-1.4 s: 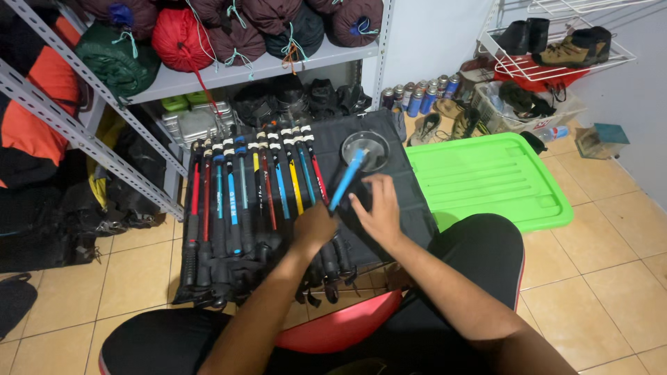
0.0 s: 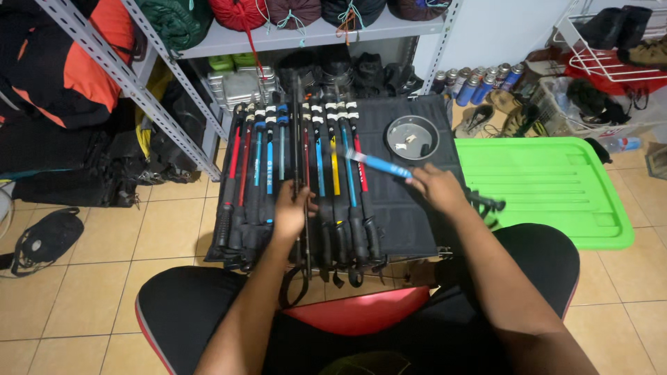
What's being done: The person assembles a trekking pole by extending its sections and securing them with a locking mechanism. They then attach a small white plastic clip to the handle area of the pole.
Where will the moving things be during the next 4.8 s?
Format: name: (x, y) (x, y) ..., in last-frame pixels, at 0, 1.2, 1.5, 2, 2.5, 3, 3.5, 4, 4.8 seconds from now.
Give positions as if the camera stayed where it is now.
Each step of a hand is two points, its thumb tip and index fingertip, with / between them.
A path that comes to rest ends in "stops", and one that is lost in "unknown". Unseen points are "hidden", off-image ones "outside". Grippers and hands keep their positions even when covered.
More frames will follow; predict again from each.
blue trekking pole handle section: (409, 174) (409, 196) (399, 202) (399, 204) (386, 201) (394, 200) stops
black middle pole section: (295, 156) (330, 190) (319, 169) (290, 179) (295, 185) (332, 180) (331, 166) (309, 194) (296, 198)
thin black pole section with pointed tip: (307, 229) (294, 208) (300, 210) (310, 215) (328, 218) (365, 227) (415, 164) (448, 142) (433, 134)
left hand: (304, 187)/(302, 185) (310, 201)/(312, 193) (302, 193)/(298, 184) (301, 186)/(296, 176) (311, 191)/(296, 183) (344, 202)/(333, 180) (300, 198)/(311, 182) (284, 201)/(296, 195) (298, 203)/(301, 198)
right hand: (409, 180)/(413, 177) (401, 207)/(396, 198) (402, 210)/(395, 203) (403, 210)/(397, 207) (385, 221)/(379, 196) (366, 227)/(359, 220) (408, 181)/(410, 177) (416, 173)/(417, 169) (402, 184)/(401, 177)

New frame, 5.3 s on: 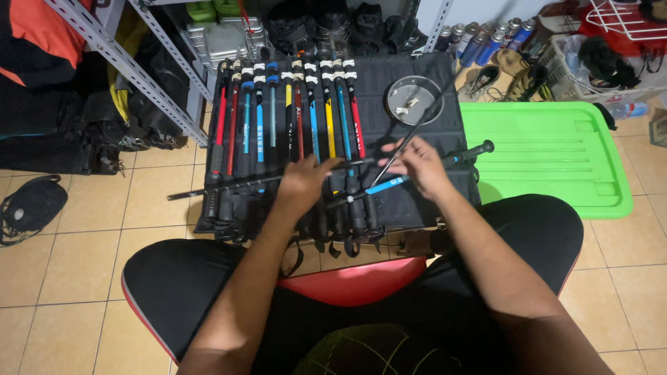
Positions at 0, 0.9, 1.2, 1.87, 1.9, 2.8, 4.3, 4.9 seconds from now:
black middle pole section: (273, 178) (257, 178) (263, 177) (245, 173) (247, 174) (253, 177) (319, 150) (325, 170)
thin black pole section with pointed tip: (425, 117) (457, 123) (465, 135) (435, 133) (429, 136) (375, 154) (261, 37) (228, 164)
left hand: (328, 175)/(338, 163) (316, 170)/(345, 155) (327, 171)/(354, 157) (309, 166)/(335, 153) (310, 166)/(336, 153) (322, 167)/(349, 161) (329, 152)/(317, 145) (325, 174)/(321, 167)
right hand: (397, 155)/(398, 144) (404, 143)/(409, 135) (379, 157)/(383, 148) (438, 128)/(437, 137) (431, 130)/(431, 138) (391, 153)/(391, 157) (344, 210)/(336, 205) (382, 183)/(381, 173)

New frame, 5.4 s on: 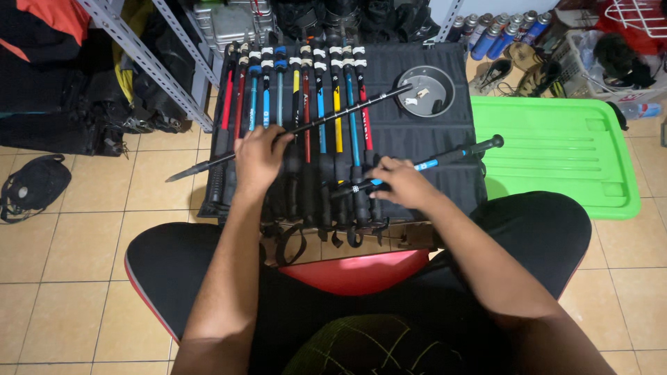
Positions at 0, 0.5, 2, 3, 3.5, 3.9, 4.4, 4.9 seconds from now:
blue trekking pole handle section: (419, 167) (448, 145) (500, 148) (475, 160) (444, 166) (435, 173) (438, 171) (439, 169)
black middle pole section: (318, 123) (327, 122) (321, 146) (341, 153) (349, 163) (354, 166) stops
thin black pole section with pointed tip: (196, 169) (196, 166) (177, 148) hidden hidden hidden hidden hidden
left hand: (293, 138)/(285, 136) (297, 139)/(284, 140) (295, 150)/(282, 145) (297, 163)/(299, 156) (337, 180)/(342, 153) (345, 174)/(345, 160) stops
right hand: (374, 198)/(373, 181) (437, 134)/(429, 124) (428, 150)/(427, 141) (406, 162)/(406, 152) (385, 170)/(386, 162) (382, 173)/(381, 164) (381, 175)/(384, 166) (380, 171)/(388, 173)

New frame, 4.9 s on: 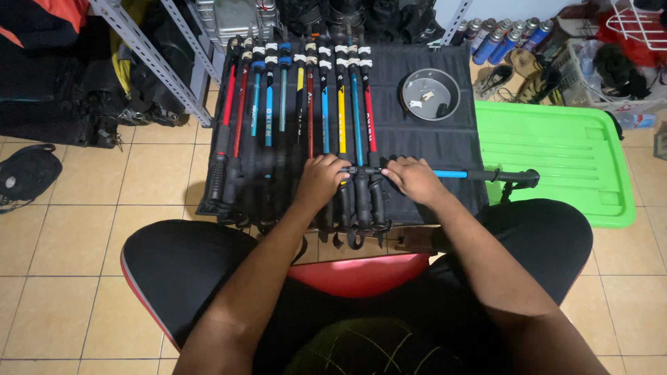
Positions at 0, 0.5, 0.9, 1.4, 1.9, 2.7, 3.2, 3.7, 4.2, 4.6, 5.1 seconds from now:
blue trekking pole handle section: (452, 174) (452, 175) (455, 166) (452, 170) (451, 170) (448, 179) (439, 183) (445, 181) (448, 180) (447, 178) (439, 177)
black rubber tip cap: (442, 109) (442, 109) (442, 109) (442, 109) (409, 127) (347, 160) (295, 168) (305, 167) (309, 168) (309, 170) hidden
left hand: (348, 175)/(350, 165) (349, 172)/(350, 163) (350, 171)/(350, 163) (350, 174)/(353, 164) (349, 173)/(352, 166) (351, 168)/(343, 149) (302, 175)/(300, 162) (316, 176)/(315, 163) (322, 174)/(320, 163) (318, 174)/(315, 169) (333, 184)/(344, 167)
right hand: (384, 173)/(391, 175) (384, 169)/(391, 175) (385, 168)/(393, 171) (385, 169)/(390, 172) (438, 117)/(450, 95) (358, 156)/(359, 150) (344, 188)/(340, 163) (342, 179)/(338, 169) (347, 179)/(341, 170) (338, 169)/(342, 164) (413, 107)/(416, 98)

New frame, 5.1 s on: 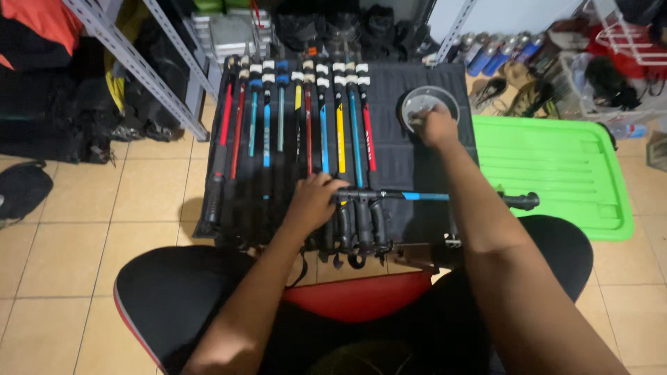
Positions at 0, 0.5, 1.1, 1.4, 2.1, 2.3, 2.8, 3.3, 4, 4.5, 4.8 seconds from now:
blue trekking pole handle section: (443, 197) (448, 196) (456, 199) stops
white plastic lock clip: (416, 122) (419, 114) (376, 196) (373, 188) (370, 184) (366, 186) (360, 188) (360, 187) (358, 184) (360, 186) (359, 189)
left hand: (335, 205)/(346, 187) (343, 204)/(352, 190) (349, 202)/(354, 189) (350, 196)/(356, 188) (353, 202)/(352, 190) stops
right hand: (413, 125)/(416, 115) (422, 115)/(421, 110) (372, 202)/(366, 191) (368, 191)/(369, 188) (367, 187)/(365, 183) (364, 190)/(364, 187) (360, 192)/(366, 193) (361, 190)/(363, 188) (351, 189)/(358, 189) (363, 194)/(361, 190) (378, 166)/(372, 170)

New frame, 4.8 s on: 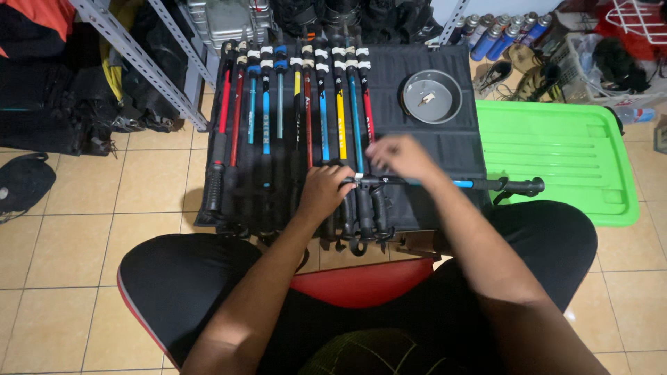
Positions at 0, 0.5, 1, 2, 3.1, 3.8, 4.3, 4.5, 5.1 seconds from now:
right hand: (378, 152)/(372, 156) (419, 104)/(426, 106) (419, 118)/(433, 113) (420, 113)/(429, 107) (366, 192)/(363, 177) (360, 191)/(359, 186) (358, 192)/(362, 192) stops

